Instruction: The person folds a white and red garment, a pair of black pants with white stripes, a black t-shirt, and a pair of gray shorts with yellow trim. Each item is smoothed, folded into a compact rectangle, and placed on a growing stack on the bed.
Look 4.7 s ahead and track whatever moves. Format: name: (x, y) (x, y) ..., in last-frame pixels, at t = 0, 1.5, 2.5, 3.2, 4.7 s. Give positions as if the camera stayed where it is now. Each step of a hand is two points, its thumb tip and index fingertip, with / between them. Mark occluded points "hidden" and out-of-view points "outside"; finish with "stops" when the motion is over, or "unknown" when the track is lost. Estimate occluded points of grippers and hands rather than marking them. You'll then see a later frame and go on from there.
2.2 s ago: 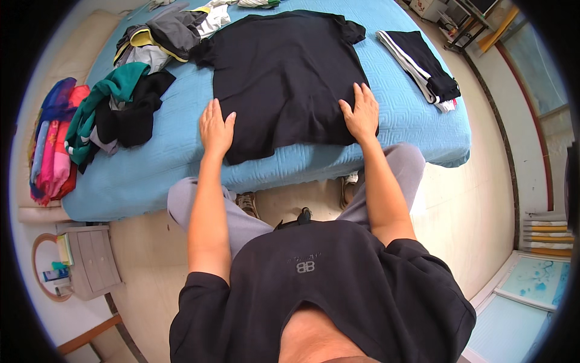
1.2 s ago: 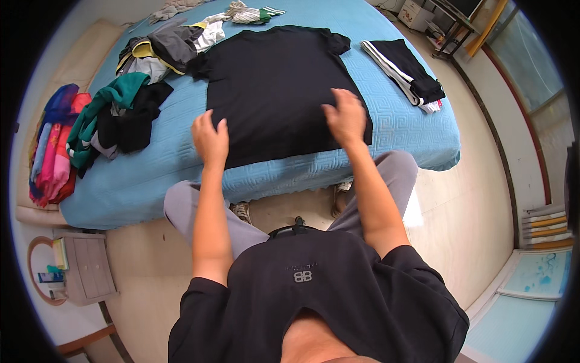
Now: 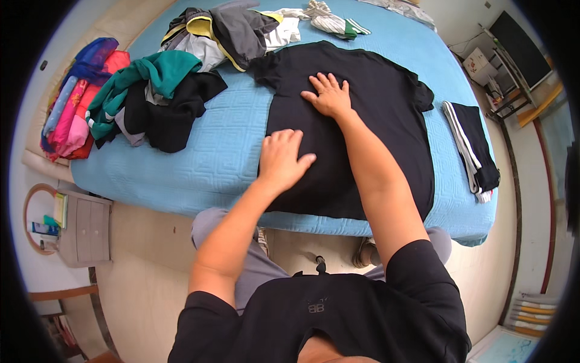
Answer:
black t-shirt with red logo: (349, 125) (333, 122) (329, 122) (333, 122) (327, 122)
left hand: (312, 156)/(300, 132) (262, 61)/(258, 64) (261, 65)/(262, 59) (288, 88)/(281, 69) (269, 81)/(267, 74)

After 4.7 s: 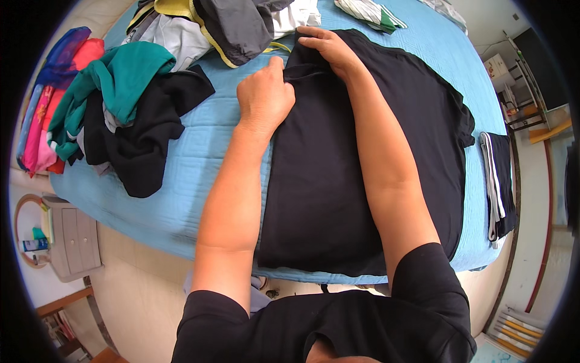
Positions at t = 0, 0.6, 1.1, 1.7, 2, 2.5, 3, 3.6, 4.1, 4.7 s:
black t-shirt with red logo: (353, 145) (355, 146) (352, 146) (354, 146) (356, 145) (356, 145) (356, 145) (352, 144) (364, 145) (372, 151)
left hand: (281, 84)/(279, 72) (287, 84)/(280, 75) (277, 67)/(274, 59) (293, 61)/(290, 42) (320, 99)/(328, 81) (310, 90)/(310, 72) (318, 91)/(294, 58) (306, 89)/(288, 66) (321, 97)/(307, 65) (310, 93)/(294, 67)
right hand: (300, 42)/(296, 31) (316, 37)/(310, 23) (298, 53)/(297, 44) (297, 53)/(299, 35) (334, 28)/(324, 28) (321, 47)/(310, 34) (317, 45)/(324, 37) (295, 35)/(296, 31) (295, 63)/(301, 45) (415, 115)/(426, 98)

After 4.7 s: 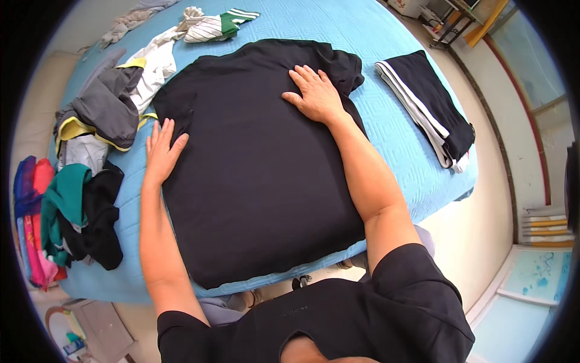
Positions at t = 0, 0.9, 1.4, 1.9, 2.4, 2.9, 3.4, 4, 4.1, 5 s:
black t-shirt with red logo: (263, 150) (275, 142) (275, 142) (273, 142) (272, 144) (274, 145) (276, 142) (273, 143) (274, 146) (272, 159)
left hand: (186, 135)/(171, 119) (290, 51)/(308, 57) (286, 59)/(292, 49) (273, 66)/(277, 55) (288, 59)/(285, 59) (288, 67)/(294, 55) (282, 64)/(286, 56) (290, 62)/(288, 53) (285, 60)/(281, 50) (278, 174)/(263, 145)
right hand: (288, 94)/(296, 70) (355, 49)/(355, 48) (332, 59)/(331, 57) (321, 81)/(317, 83) (312, 52)/(320, 57) (316, 41)/(322, 46) (341, 99)/(334, 91) (299, 74)/(303, 52) (300, 73)/(306, 50) (340, 163)/(341, 130)

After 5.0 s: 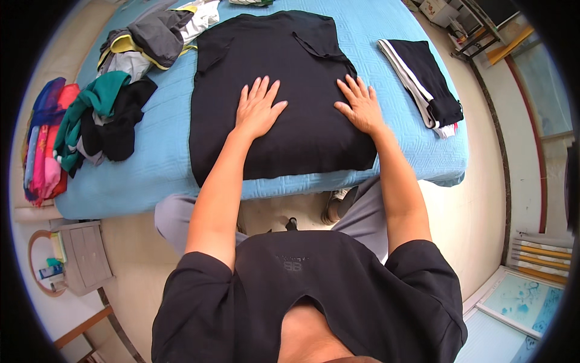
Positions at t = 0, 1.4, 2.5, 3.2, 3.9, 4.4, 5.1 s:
black t-shirt with red logo: (281, 93) (275, 97) (271, 88) (271, 95) (271, 113) (272, 84) (270, 90)
left hand: (283, 103)/(276, 81) (212, 158)/(215, 153) (180, 147)/(179, 141) (172, 162)/(175, 158) (158, 147)/(162, 146) (178, 62)/(183, 62) (190, 63)/(193, 63)
right hand: (335, 106)/(340, 82) (356, 146)/(352, 138) (382, 125)/(385, 118) (398, 133)/(393, 128) (406, 107)/(403, 102) (357, 42)/(353, 41) (345, 37)/(346, 39)

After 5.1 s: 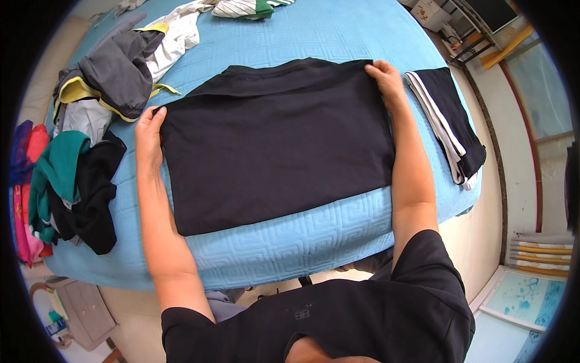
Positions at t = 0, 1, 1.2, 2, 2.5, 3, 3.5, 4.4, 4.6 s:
black t-shirt with red logo: (276, 143) (274, 143) (283, 132) (287, 135) (278, 140) (276, 140) (220, 157) (226, 149) (226, 149)
left hand: (165, 107)/(168, 108) (212, 94)/(211, 85) (251, 116)/(236, 90) (257, 174)/(237, 148) (186, 200)/(180, 200) (182, 200)/(170, 183) (171, 191)/(177, 181) (194, 205)/(184, 171) (194, 212)/(187, 179)
right hand: (366, 65)/(365, 68) (313, 94)/(321, 67) (266, 120)/(270, 90) (324, 160)/(339, 128) (392, 140)/(397, 135) (390, 121)/(391, 122) (192, 192)/(179, 172) (239, 167)/(242, 128) (237, 138)/(245, 99)

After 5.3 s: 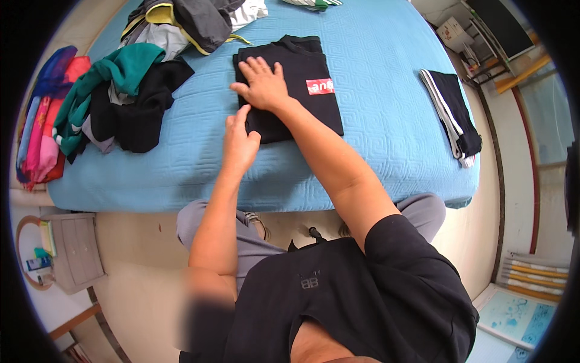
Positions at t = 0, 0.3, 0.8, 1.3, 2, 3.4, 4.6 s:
black t-shirt with red logo: (288, 91) (288, 90) (289, 93) (298, 123) (335, 129) (323, 114) (349, 107)
left hand: (250, 133)/(245, 107) (251, 126)/(237, 104) (263, 131)/(255, 102) (239, 146)/(251, 113) (278, 72)/(275, 63) (288, 100)/(267, 75) (310, 82)/(317, 76)
right hand: (233, 87)/(244, 62) (261, 119)/(269, 88) (275, 137)/(275, 105) (327, 171)/(300, 156) (401, 91)/(393, 86) (357, 100)/(376, 85) (387, 104)/(382, 95)

